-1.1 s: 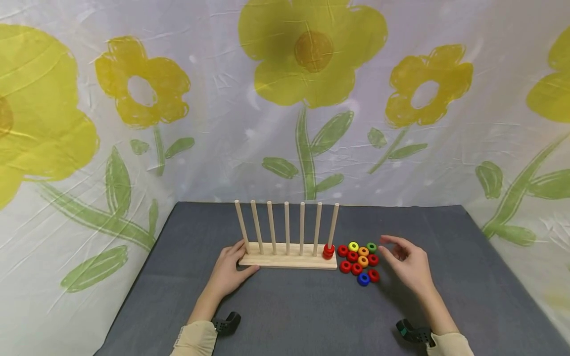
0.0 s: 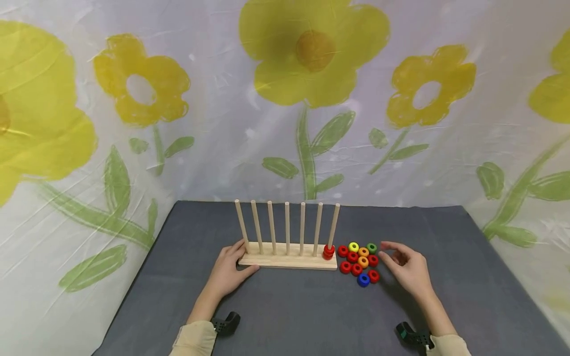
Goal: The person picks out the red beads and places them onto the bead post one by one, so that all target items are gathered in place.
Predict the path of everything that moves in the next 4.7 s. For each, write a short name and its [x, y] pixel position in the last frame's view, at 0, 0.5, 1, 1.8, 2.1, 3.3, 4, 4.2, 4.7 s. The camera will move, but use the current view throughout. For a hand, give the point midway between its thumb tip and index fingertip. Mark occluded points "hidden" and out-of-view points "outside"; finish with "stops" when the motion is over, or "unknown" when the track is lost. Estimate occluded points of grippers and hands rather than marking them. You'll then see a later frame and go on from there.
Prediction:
red wooden bead: [373, 260] [373, 260] [373, 260] [373, 260] [374, 259] [376, 253] [377, 247] [378, 246] [374, 244]
right hand: [371, 249] [371, 251] [368, 256] [365, 260] [364, 260] [367, 254] [368, 248] [368, 247] [365, 244]

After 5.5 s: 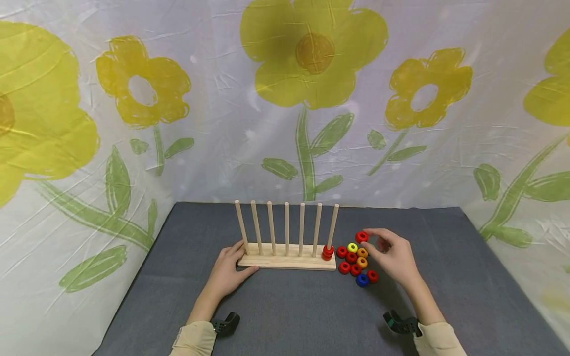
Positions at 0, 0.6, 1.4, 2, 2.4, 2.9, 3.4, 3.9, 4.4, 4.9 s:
red wooden bead: [362, 237] [356, 232] [350, 227] [349, 223] [349, 220] [349, 216] [348, 212] [347, 208] [346, 205] [343, 203]
right hand: [353, 237] [348, 233] [343, 227] [341, 223] [341, 220] [341, 217] [341, 213] [341, 210] [339, 208] [337, 206]

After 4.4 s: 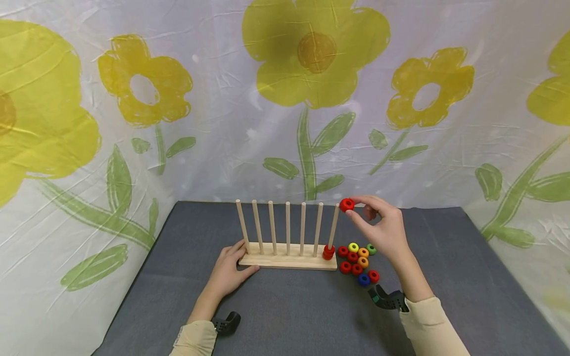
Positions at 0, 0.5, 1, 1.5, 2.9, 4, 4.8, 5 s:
red wooden bead: [347, 205] [344, 203] [341, 202] [339, 202] [335, 224] [330, 245] stops
right hand: [341, 207] [338, 205] [335, 205] [333, 204] [330, 208] [335, 214] [341, 226] [344, 227]

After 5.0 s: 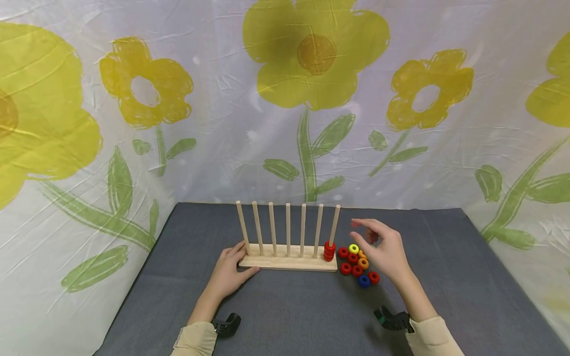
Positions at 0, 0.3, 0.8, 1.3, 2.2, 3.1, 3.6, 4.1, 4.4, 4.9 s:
right hand: [344, 229] [348, 232] [352, 237] [358, 243] [371, 256] [372, 266] [368, 271] [365, 274] stops

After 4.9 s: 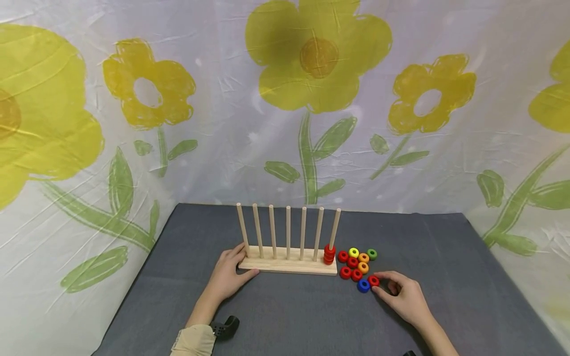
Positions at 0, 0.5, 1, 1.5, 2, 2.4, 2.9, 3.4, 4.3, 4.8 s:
red wooden bead: [374, 282] [374, 281] [375, 279] [373, 277] [373, 274] [373, 273] [373, 269] [373, 263] [370, 257] [368, 255]
right hand: [363, 280] [364, 280] [364, 278] [362, 276] [362, 273] [363, 272] [364, 268] [363, 262] [361, 257] [359, 254]

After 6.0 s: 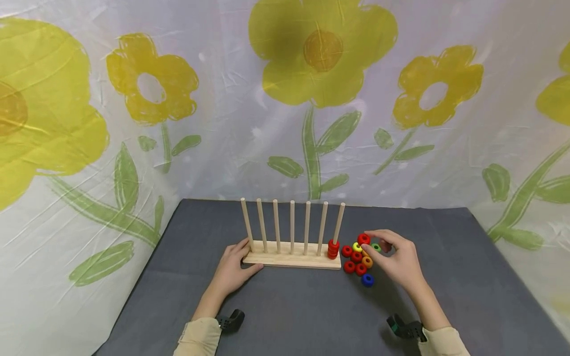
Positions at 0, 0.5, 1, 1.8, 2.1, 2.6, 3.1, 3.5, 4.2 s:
red wooden bead: [364, 239] [361, 234] [360, 231] [356, 221] [356, 218] [355, 214] [354, 211] [354, 209] [352, 206]
right hand: [355, 240] [352, 235] [351, 231] [347, 222] [347, 218] [346, 216] [345, 212] [344, 210] [344, 208]

